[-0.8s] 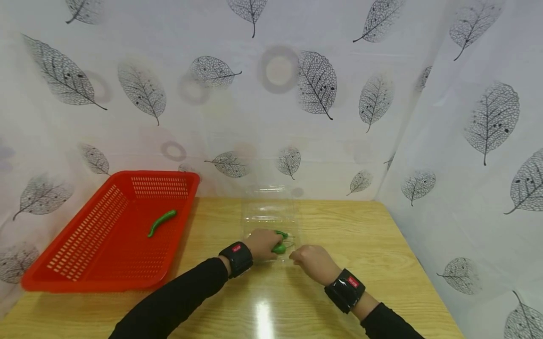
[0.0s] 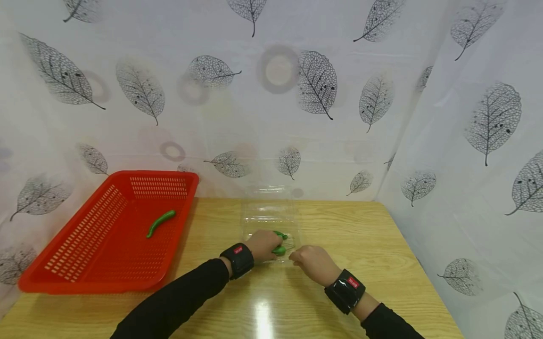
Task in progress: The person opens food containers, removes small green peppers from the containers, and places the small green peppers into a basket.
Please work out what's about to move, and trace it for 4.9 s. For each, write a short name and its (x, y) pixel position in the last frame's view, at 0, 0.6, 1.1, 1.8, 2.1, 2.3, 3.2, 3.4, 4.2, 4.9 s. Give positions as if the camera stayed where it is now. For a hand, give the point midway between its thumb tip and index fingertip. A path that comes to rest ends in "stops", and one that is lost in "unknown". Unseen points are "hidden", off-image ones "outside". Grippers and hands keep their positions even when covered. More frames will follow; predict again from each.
small green pepper: (278, 250) (278, 251) (278, 251) (279, 249) (280, 247) (279, 245) (278, 242) (277, 240) (273, 239) (247, 208)
left hand: (275, 256) (275, 254) (276, 254) (275, 253) (275, 251) (276, 250) (277, 246) (276, 245) (272, 244) (249, 213)

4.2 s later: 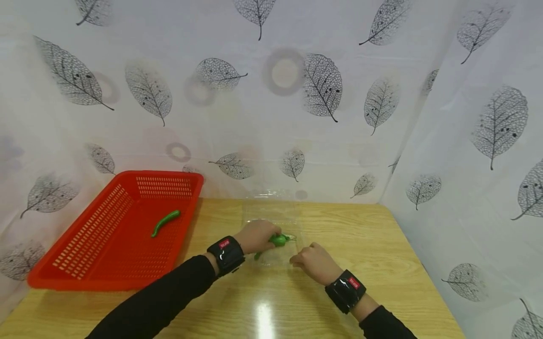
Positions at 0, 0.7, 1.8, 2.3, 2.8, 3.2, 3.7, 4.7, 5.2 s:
small green pepper: (277, 240) (251, 209) (177, 184) (163, 189) (152, 196) (156, 203) (159, 210) stops
left hand: (276, 245) (253, 213) (175, 187) (161, 193) (150, 199) (153, 207) (154, 217) (153, 223) (154, 222)

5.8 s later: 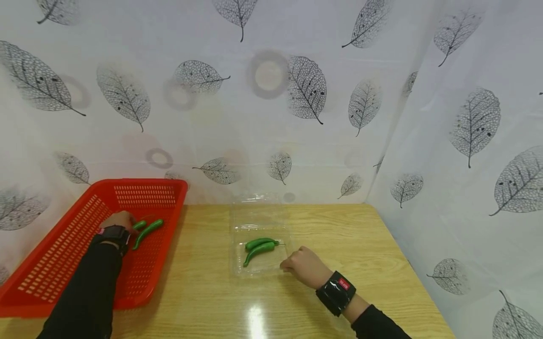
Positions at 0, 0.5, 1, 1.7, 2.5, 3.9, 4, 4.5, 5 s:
left hand: (134, 232) (132, 220) (134, 203) (172, 192) (228, 209) (266, 249) stops

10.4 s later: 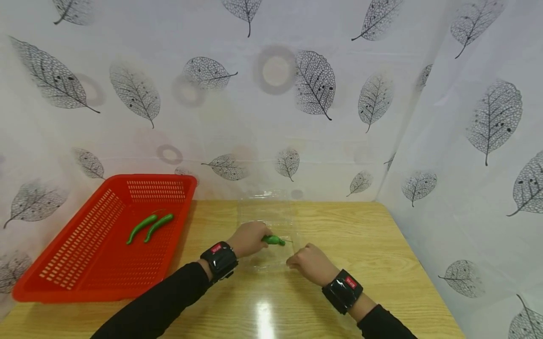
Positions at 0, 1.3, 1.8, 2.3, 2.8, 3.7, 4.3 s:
small green pepper: (271, 239) (247, 233) (234, 226) (219, 221) (198, 216) (156, 202) (139, 209)
left hand: (269, 245) (246, 238) (233, 231) (220, 228) (199, 221) (158, 207) (139, 213)

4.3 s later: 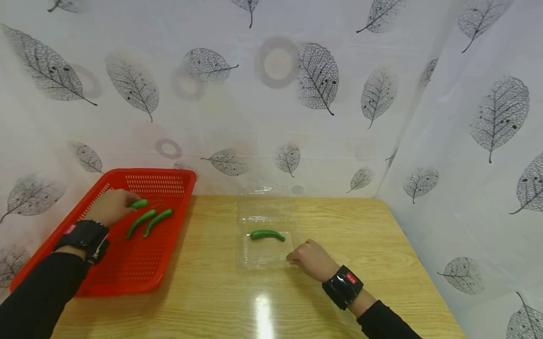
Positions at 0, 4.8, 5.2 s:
small green pepper: (138, 204) (113, 244) (113, 244)
left hand: (138, 208) (107, 222) (142, 193)

